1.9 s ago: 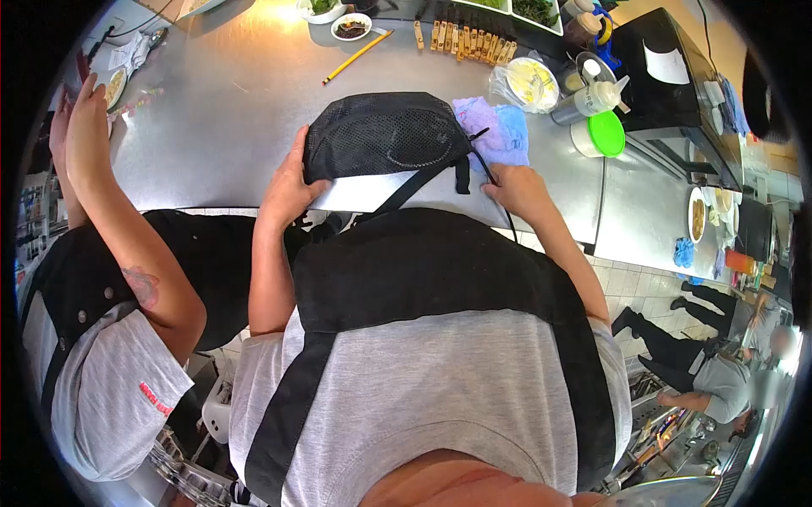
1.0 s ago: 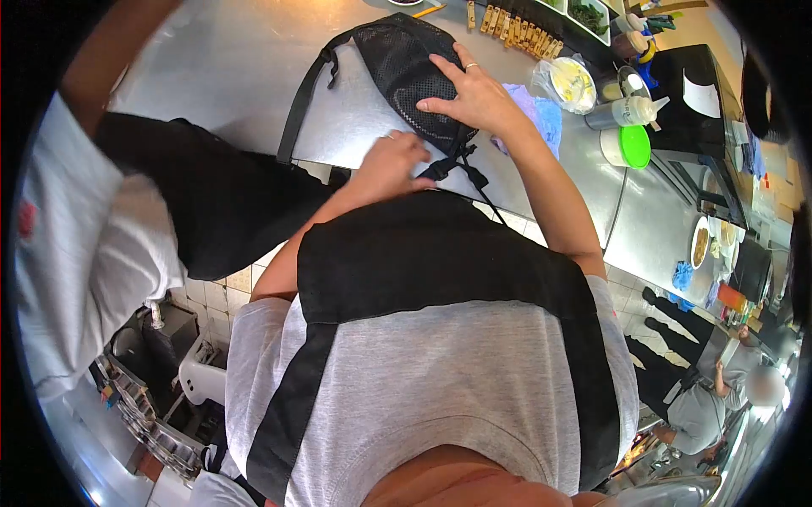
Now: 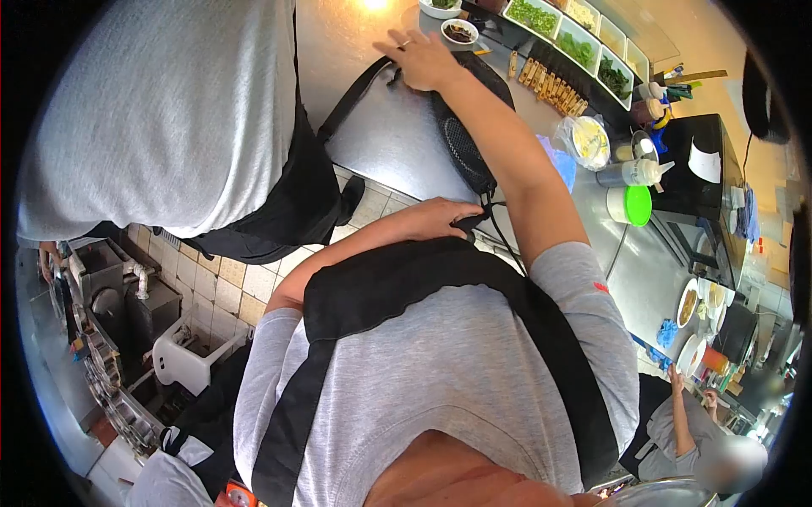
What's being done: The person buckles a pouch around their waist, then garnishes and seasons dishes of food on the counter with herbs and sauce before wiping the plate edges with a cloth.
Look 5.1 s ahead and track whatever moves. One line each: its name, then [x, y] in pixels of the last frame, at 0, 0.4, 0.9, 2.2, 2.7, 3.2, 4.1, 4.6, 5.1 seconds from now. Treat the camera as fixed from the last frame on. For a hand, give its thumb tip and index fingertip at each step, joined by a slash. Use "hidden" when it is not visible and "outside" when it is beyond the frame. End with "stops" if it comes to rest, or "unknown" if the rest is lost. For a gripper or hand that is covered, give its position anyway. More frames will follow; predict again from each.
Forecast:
black mesh waist pouch: [469, 124] [476, 126] [486, 131] [500, 141] [509, 142] [521, 158] [517, 167] [519, 172] [517, 185]
left hand: [464, 239]/[482, 211] [455, 229]/[458, 212] [489, 217]/[480, 223] [518, 205]/[522, 241] [493, 183]/[493, 227] [494, 226]/[493, 220] [448, 229]/[460, 220] [259, 337]/[257, 334] [218, 330]/[222, 330]
right hand: [404, 65]/[380, 40] [432, 34]/[426, 19] [521, 180]/[503, 173] [509, 220]/[498, 201] [539, 226]/[536, 215] [554, 206]/[550, 206] [568, 272]/[548, 263] [568, 241]/[562, 235] [551, 291]/[540, 281]

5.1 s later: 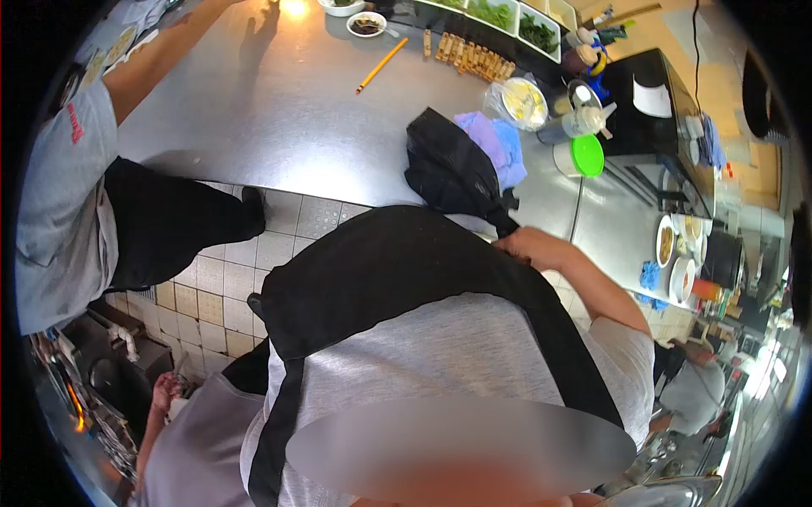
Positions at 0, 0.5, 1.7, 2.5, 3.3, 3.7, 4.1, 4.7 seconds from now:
black mesh waist pouch: [450, 165] [457, 170] [458, 163] [461, 169] [508, 165] [551, 236] hidden hidden
left hand: [205, 375]/[210, 374] [222, 321]/[224, 301] [258, 128]/[260, 103] [226, 312]/[225, 297] [202, 355]/[198, 350] [217, 348]/[217, 357] [255, 246]/[277, 276] [337, 211]/[356, 234]
right hand: [510, 265]/[496, 257] [491, 267]/[486, 258] [480, 245]/[474, 240] [511, 239]/[507, 240] [691, 31]/[653, 10] [733, 124]/[709, 102] [533, 151]/[506, 150] [438, 180]/[431, 202]

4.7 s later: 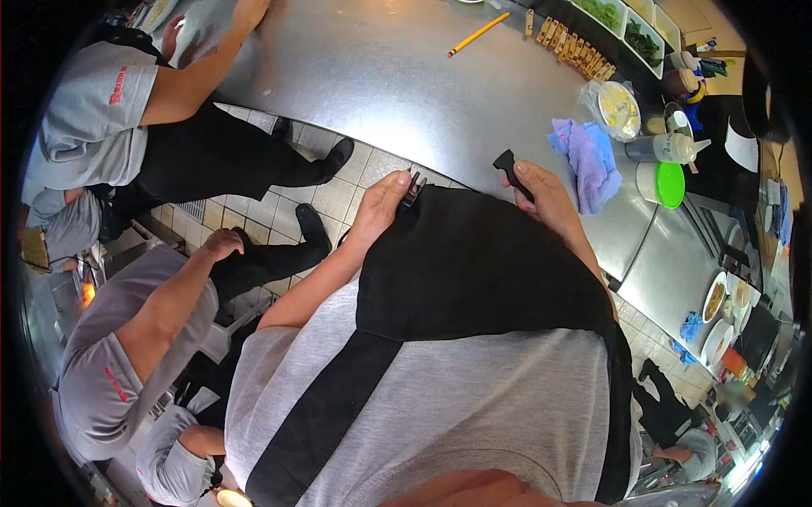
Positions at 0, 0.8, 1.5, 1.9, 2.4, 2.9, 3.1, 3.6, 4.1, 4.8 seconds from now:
left hand: [403, 169]/[418, 198] [452, 192]/[455, 219] [450, 195]/[435, 210] [460, 181]/[448, 192] [332, 281]/[338, 274] [331, 292]/[342, 285] [323, 308]/[332, 304] [291, 321]/[294, 319] [267, 298]/[265, 294] [368, 300]/[369, 298]
right hand: [518, 164]/[505, 185] [470, 196]/[473, 218] [494, 221]/[482, 203] [534, 213]/[525, 189] [514, 199]/[508, 174] [531, 174]/[523, 148] [522, 180]/[514, 157] [518, 176]/[510, 159] [517, 143]/[512, 133] [525, 148]/[518, 142]

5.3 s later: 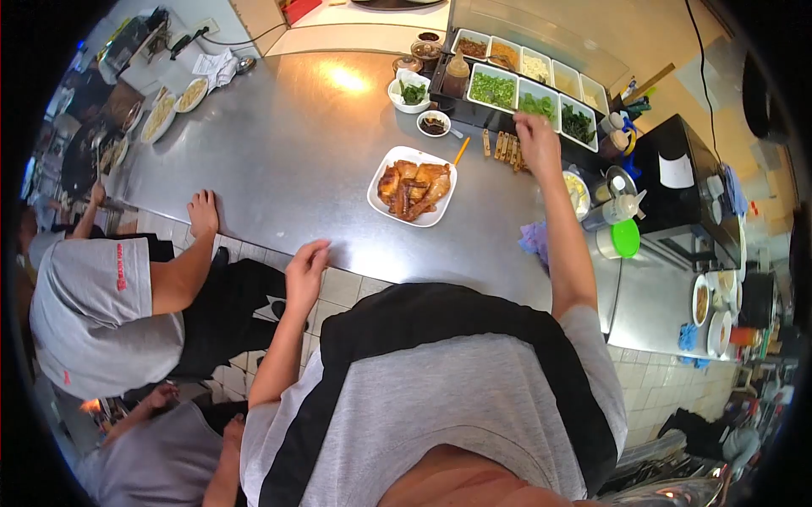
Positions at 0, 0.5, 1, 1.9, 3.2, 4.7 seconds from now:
white square plate of roast chicken: [412, 186] [422, 188] [439, 205] [440, 203] [452, 177] [452, 177]
left hand: [325, 252]/[327, 244] [378, 196]/[385, 179] [397, 209]/[405, 192] [394, 204]/[403, 189] [397, 195]/[399, 177] [391, 197]/[394, 191]
right hand: [520, 123]/[519, 119] [445, 156]/[447, 153] [494, 186]/[496, 184] [513, 205]/[517, 201] [555, 129]/[554, 129] [528, 93]/[530, 95]

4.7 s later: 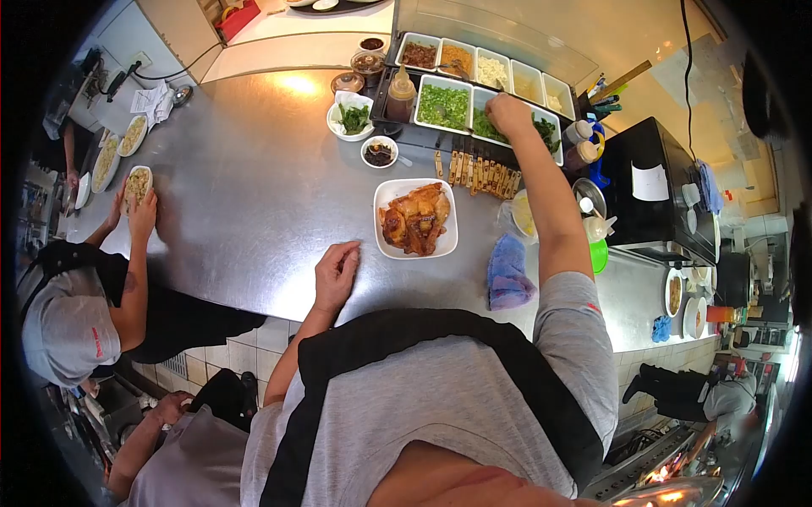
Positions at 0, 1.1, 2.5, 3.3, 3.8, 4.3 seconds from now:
green herb sprig: hidden hidden [526, 150] [431, 210] [423, 219] [432, 212]
right hand: [494, 110]/[495, 112] [507, 120]/[505, 117] [523, 131]/[524, 129] [443, 226]/[442, 223] [443, 228]/[444, 221] [449, 224]/[453, 219]

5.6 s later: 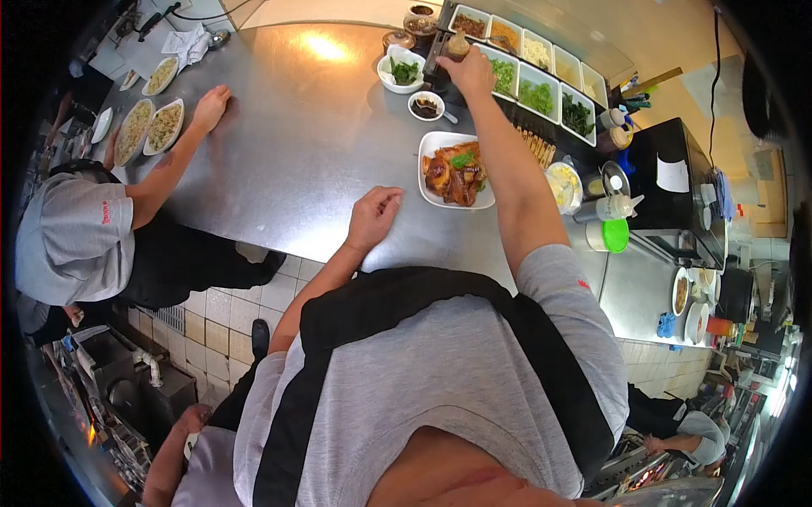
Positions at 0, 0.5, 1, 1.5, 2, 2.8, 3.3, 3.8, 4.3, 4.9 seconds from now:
brown sauce squeeze bottle: [454, 53] [526, 104] [496, 172] [500, 187] [479, 43] [453, 60] stops
dark sauce squeeze bottle: hidden [450, 54] [450, 54] [450, 54] [450, 54] [489, 73] [523, 93] [496, 189] stops
left hand: [398, 199]/[400, 194] [400, 200]/[402, 194] [400, 202]/[402, 196] [400, 202]/[402, 196] [398, 200]/[400, 194] [384, 188]/[388, 184] outside outside outside unknown
right hand: [439, 61]/[467, 52] [510, 120]/[518, 98] [503, 192]/[503, 166] [505, 210]/[506, 183] [462, 50]/[480, 33] [454, 52]/[458, 38] [525, 73]/[524, 61] [494, 206]/[500, 181] [501, 204]/[507, 180] [498, 203]/[506, 183]

